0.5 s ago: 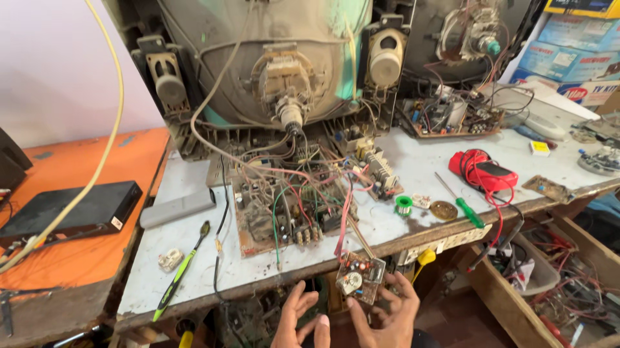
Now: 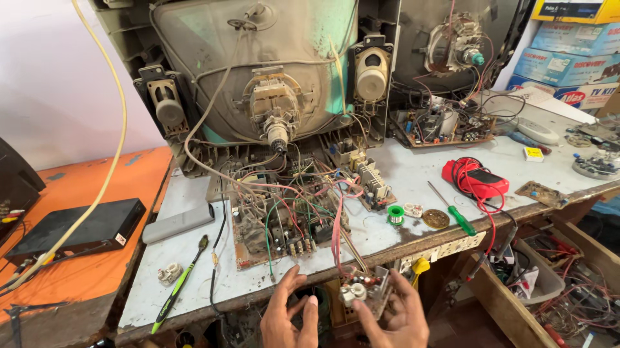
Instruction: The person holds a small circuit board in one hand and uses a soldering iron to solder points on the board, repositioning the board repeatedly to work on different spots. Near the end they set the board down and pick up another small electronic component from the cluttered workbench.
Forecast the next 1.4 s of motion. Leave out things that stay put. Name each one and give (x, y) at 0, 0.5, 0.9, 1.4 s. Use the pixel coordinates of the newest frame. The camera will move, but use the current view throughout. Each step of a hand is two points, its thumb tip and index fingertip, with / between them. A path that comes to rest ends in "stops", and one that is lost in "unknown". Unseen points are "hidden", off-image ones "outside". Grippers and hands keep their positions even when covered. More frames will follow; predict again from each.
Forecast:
small circuit board with white socket: (365, 289) (397, 278) (389, 280) (395, 279)
left hand: (308, 296)/(290, 266) (294, 279)/(284, 247) (302, 222)/(313, 199) (313, 224)/(317, 214)
right hand: (361, 302)/(394, 271) (394, 290)/(423, 259) (385, 299)/(416, 261) (391, 299)/(417, 263)

